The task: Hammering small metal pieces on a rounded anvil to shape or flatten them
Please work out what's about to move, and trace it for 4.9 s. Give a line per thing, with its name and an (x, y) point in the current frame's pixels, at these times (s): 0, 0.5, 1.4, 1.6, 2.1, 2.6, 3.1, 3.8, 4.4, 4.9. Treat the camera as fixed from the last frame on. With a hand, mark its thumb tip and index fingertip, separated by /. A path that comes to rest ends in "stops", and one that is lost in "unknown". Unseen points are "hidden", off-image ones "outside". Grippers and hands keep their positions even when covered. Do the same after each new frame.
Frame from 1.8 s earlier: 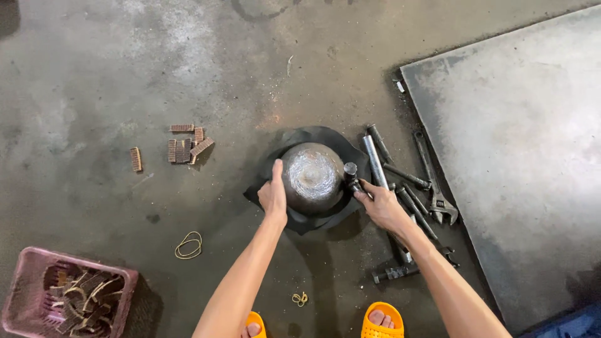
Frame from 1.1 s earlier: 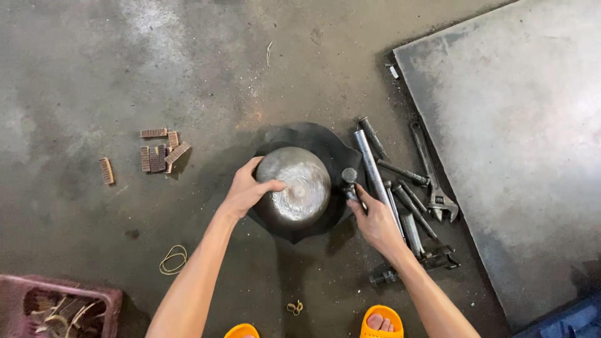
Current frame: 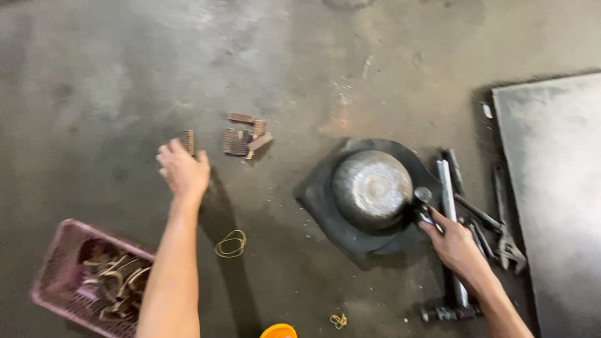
steel hammer: (424, 206) (425, 203) (409, 187) (392, 178) (404, 178) (420, 189) (406, 182) (391, 184) (402, 184) (407, 193)
ribbed copper piece: (189, 142) (303, 160) (374, 179) (368, 181) (373, 182) (384, 183) (374, 180) (368, 182) hidden hidden
left hand: (200, 153)/(178, 145) (296, 171)/(298, 164) (366, 186)/(363, 177) (365, 188)/(362, 179) (365, 187)/(359, 181) (376, 192)/(387, 189) (369, 186)/(367, 179) (368, 190)/(364, 182) (135, 261)/(100, 251) (263, 146)/(258, 137)
right hand: (425, 228)/(431, 214) (425, 224)/(430, 210) (406, 205)/(405, 194) (399, 200)/(396, 170) (403, 200)/(407, 186) (422, 210)/(426, 195) (407, 205)/(414, 182) (397, 205)/(394, 183) (404, 208)/(408, 189) (404, 211)/(412, 192)

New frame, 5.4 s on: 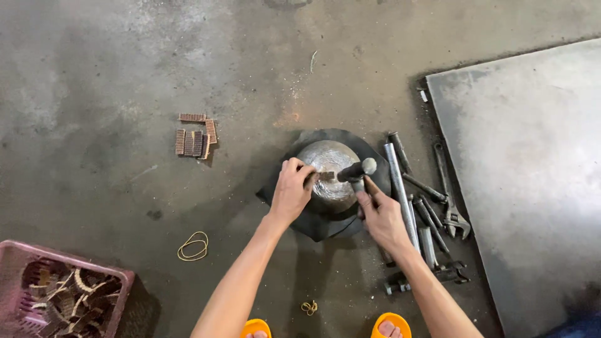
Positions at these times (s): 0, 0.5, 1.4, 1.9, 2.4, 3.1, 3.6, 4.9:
steel hammer: (357, 177) (340, 175) (347, 166) (347, 174) (340, 168) (353, 177) (347, 182) (349, 170)
ribbed copper piece: (323, 176) (322, 175) (322, 179) (322, 180) (318, 180) (139, 218) hidden hidden
ribbed copper piece: (180, 142) (180, 142) (180, 142) (180, 142) (180, 142) (180, 142) (180, 142) (326, 174)
left hand: (317, 178)/(314, 174) (320, 180)/(317, 173) (322, 184)/(318, 179) (315, 188)/(317, 176) (320, 181)/(314, 175) (147, 224)/(136, 220) (167, 178)/(157, 168) (318, 179)/(317, 174)
right hand: (359, 195)/(363, 179) (340, 193)/(345, 171) (352, 189)/(355, 172) (352, 192)/(355, 175) (346, 190)/(347, 169) (355, 196)/(358, 183) (351, 201)/(354, 187) (349, 187)/(352, 169)

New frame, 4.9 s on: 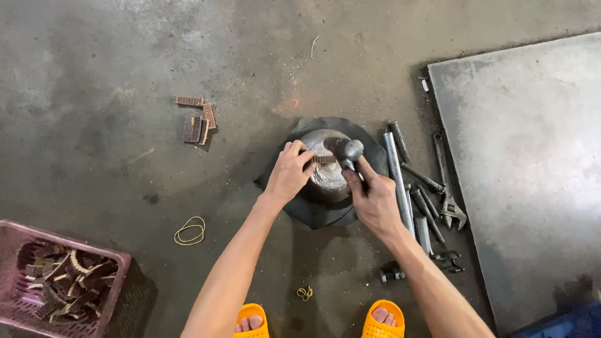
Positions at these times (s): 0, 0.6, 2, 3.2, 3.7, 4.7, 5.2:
steel hammer: (347, 155) (335, 163) (338, 161) (341, 165) (348, 162) (345, 155) (342, 160)
ribbed copper piece: (188, 130) (188, 130) (188, 130) (188, 130) (179, 125) (321, 156) (321, 157)
left hand: (315, 165)/(314, 160) (314, 172)/(310, 164) (316, 169)/(310, 164) (55, 259)/(15, 258) (181, 135)/(178, 133) (315, 163)/(314, 155) (316, 165)/(311, 157)
right hand: (347, 173)/(350, 154) (346, 183)/(341, 161) (343, 179)/(341, 157) (346, 185)/(349, 168) (349, 183)/(356, 167) (346, 176)/(355, 152) (340, 174)/(339, 159)

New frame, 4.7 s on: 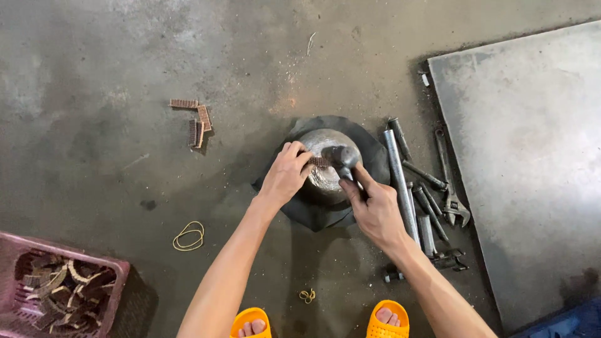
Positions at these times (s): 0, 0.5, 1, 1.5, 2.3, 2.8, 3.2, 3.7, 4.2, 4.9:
steel hammer: (343, 162) (340, 167) (336, 163) (342, 158) (356, 164) (351, 166) (357, 168) (353, 173) (332, 160) (340, 174)
ribbed copper piece: (318, 161) (319, 162) (317, 166) (318, 163) (321, 165) (324, 165) (308, 160) (318, 170) (311, 169) (37, 293)
left hand: (313, 168)/(311, 160) (313, 170)/(308, 162) (312, 175)/(306, 166) (310, 171)/(302, 168) (317, 170)/(312, 164) (318, 168)/(309, 167) (306, 160)/(312, 157) (311, 182)/(307, 170) (310, 175)/(304, 166) (53, 305)/(18, 300)
right hand: (344, 184)/(353, 159) (338, 181)/(337, 166) (342, 184)/(336, 161) (344, 179)/(349, 154) (356, 182)/(357, 170) (347, 181)/(347, 171) (363, 192)/(366, 178) (357, 193)/(361, 174) (342, 181)/(338, 158) (346, 194)/(347, 169)

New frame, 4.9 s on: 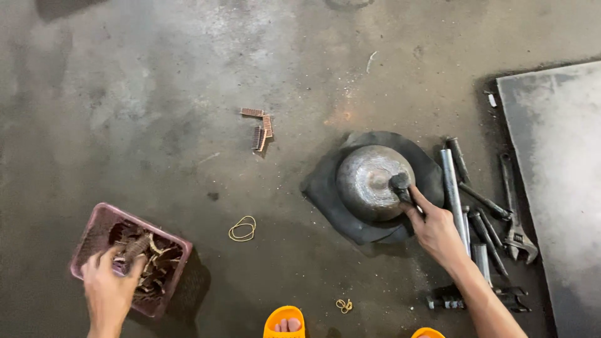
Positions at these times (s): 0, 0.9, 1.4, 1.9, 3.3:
steel hammer: (402, 190) (412, 187) (415, 193) (414, 179) (396, 171)
ribbed copper piece: (135, 249) (159, 235) stops
dark ribbed copper piece: (256, 137) (261, 137) (379, 171) (381, 173) (372, 174)
left hand: (144, 262)/(122, 252) (265, 142)/(262, 138) (371, 177)/(374, 171) (372, 180)/(372, 171) (374, 181)/(367, 171)
right hand: (406, 210)/(410, 186) (415, 210)/(418, 189) (413, 214)/(421, 197) (408, 194)/(408, 187) (401, 192)/(402, 169)

